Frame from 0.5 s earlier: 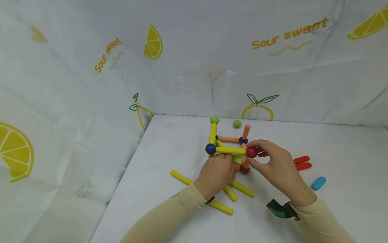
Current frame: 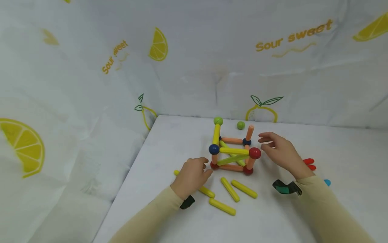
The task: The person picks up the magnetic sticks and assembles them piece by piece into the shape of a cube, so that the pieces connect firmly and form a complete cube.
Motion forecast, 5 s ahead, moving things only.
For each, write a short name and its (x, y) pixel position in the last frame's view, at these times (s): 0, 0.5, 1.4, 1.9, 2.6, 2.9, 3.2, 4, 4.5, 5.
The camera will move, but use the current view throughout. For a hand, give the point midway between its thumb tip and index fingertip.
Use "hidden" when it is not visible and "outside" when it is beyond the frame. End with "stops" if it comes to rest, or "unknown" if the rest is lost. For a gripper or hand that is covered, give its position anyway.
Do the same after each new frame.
green magnetic ball: (241, 126) (241, 126) (241, 126) (241, 126) (241, 126) (242, 127) (251, 130) (258, 151) stops
long yellow magnetic stick: (177, 173) (177, 173) (177, 173) (177, 173) (183, 169) (188, 167) (188, 171) (233, 160) (244, 153) (244, 150)
left hand: (216, 169) (218, 164) (217, 144) (202, 161) (199, 184) (201, 178) (201, 177) (240, 164) (251, 156) (252, 153)
right hand: (264, 140) (256, 143) (258, 168) (261, 150) (248, 124) (249, 126) (254, 131) (263, 151) (259, 153) (259, 151)

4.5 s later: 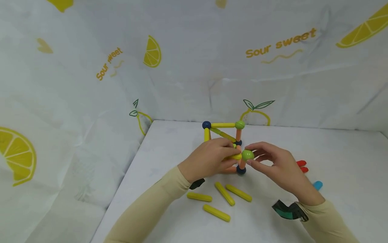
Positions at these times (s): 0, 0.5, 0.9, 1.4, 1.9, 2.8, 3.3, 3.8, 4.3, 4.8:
green magnetic ball: (247, 155) (247, 154) (245, 154) (244, 153) (242, 153) stops
long yellow magnetic stick: (233, 157) (235, 154) (231, 154) (224, 153) (222, 153) stops
long yellow magnetic stick: (199, 196) (199, 196) (199, 196) (199, 196) (199, 196) (199, 196) (200, 197) (200, 196) (217, 181) (221, 174)
short red magnetic stick: (304, 169) (304, 169) (304, 169) (304, 169) (304, 169) (304, 169) (304, 169) (299, 171) (277, 169) (243, 173)
left hand: (243, 159) (244, 156) (240, 155) (218, 155) (209, 152) (202, 154) (206, 198) (208, 200) (225, 185) (231, 175)
right hand: (251, 156) (252, 154) (249, 155) (247, 154) (245, 154) (249, 150) (302, 165) (308, 174) (284, 175) (253, 178)

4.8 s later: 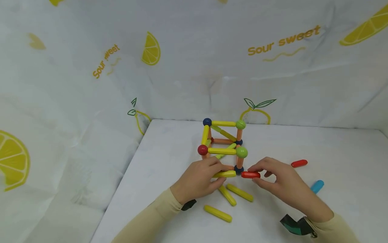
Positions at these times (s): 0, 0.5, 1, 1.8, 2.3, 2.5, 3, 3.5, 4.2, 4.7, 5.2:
magnetic stick cube frame: (223, 146) (223, 146) (223, 146) (223, 146) (223, 146) (223, 146) (223, 146) (223, 146) (222, 146) (223, 147) (232, 144)
light green magnetic rod: (209, 143) (209, 143) (209, 143) (209, 143) (209, 143) (209, 143) (209, 143) (208, 142) (208, 142) (208, 142) (221, 134)
green magnetic ball: (242, 153) (242, 153) (242, 153) (242, 153) (242, 153) (242, 153) (242, 152) (242, 154) (242, 154) (242, 154) (232, 156)
long yellow magnetic stick: (222, 151) (222, 151) (222, 151) (222, 151) (222, 151) (222, 151) (222, 151) (222, 151) (222, 151) (222, 151) (220, 143)
long yellow magnetic stick: (223, 174) (225, 175) (227, 167) (227, 166) (225, 164) hidden hidden hidden (215, 162) (216, 161) (216, 151)
short red magnetic stick: (250, 175) (247, 176) (241, 169) (237, 165) (235, 164) (234, 162) (233, 159) (231, 158) (229, 158) (230, 158) (224, 154)
left hand: (233, 175) (235, 176) (229, 171) (229, 168) (231, 166) (236, 166) (234, 164) (232, 164) (204, 167) (210, 166) (211, 151)
right hand: (255, 178) (251, 180) (249, 173) (246, 168) (246, 168) (247, 166) (242, 155) (241, 156) (239, 154) (249, 137) (262, 152)

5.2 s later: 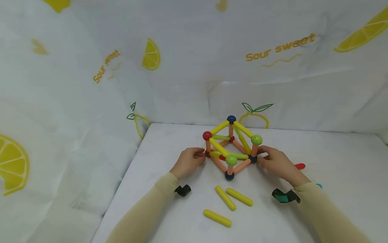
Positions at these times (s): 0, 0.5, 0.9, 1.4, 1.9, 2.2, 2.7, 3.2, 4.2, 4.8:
light green magnetic rod: (220, 138) (227, 134) stops
green magnetic ball: (231, 160) (213, 153) stops
long yellow magnetic stick: (219, 147) (213, 138) stops
long yellow magnetic stick: (226, 198) (226, 198) (226, 198) (226, 198) (226, 198) (226, 198) (229, 199) (239, 162) (235, 151) (232, 151)
left hand: (209, 155) (214, 147) (210, 153) (211, 179) (222, 189) (224, 193) (232, 198) (241, 165) (238, 151) (233, 151)
right hand: (260, 156) (252, 166) (254, 168) (279, 169) (307, 168) (308, 167) (280, 151) (256, 149) (255, 152) (254, 152)

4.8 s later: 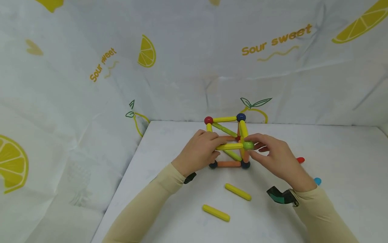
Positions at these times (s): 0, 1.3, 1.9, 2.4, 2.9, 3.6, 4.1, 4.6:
long yellow magnetic stick: (216, 213) (217, 213) (223, 194) (227, 174) (228, 172) (230, 165) (227, 162) hidden
short blue magnetic stick: (317, 181) (317, 181) (313, 184) (263, 168) (248, 170) (242, 165) (237, 162) (237, 156)
left hand: (231, 147) (226, 215) (230, 198) (237, 176) (237, 173) (233, 167) (230, 164) (239, 160)
right hand: (252, 147) (288, 155) (313, 188) (264, 172) (248, 176) (247, 169) (246, 167) (251, 154)

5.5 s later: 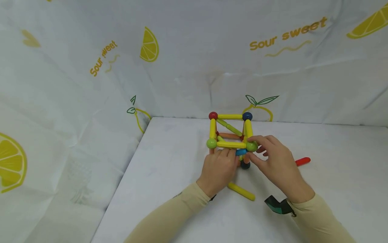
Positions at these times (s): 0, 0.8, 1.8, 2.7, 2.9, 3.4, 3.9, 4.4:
long yellow magnetic stick: (241, 191) (241, 191) (241, 191) (241, 191) (241, 191) (243, 192) (241, 185) (233, 166)
short red magnetic stick: (303, 161) (303, 161) (303, 161) (303, 161) (303, 161) (303, 161) (297, 163) (267, 165)
left hand: (240, 157) (235, 156) (216, 136) (215, 140) (215, 138) (246, 194) (245, 188) (238, 169)
right hand: (253, 149) (251, 149) (250, 148) (249, 148) (259, 142) (305, 158) (302, 165) (271, 167)

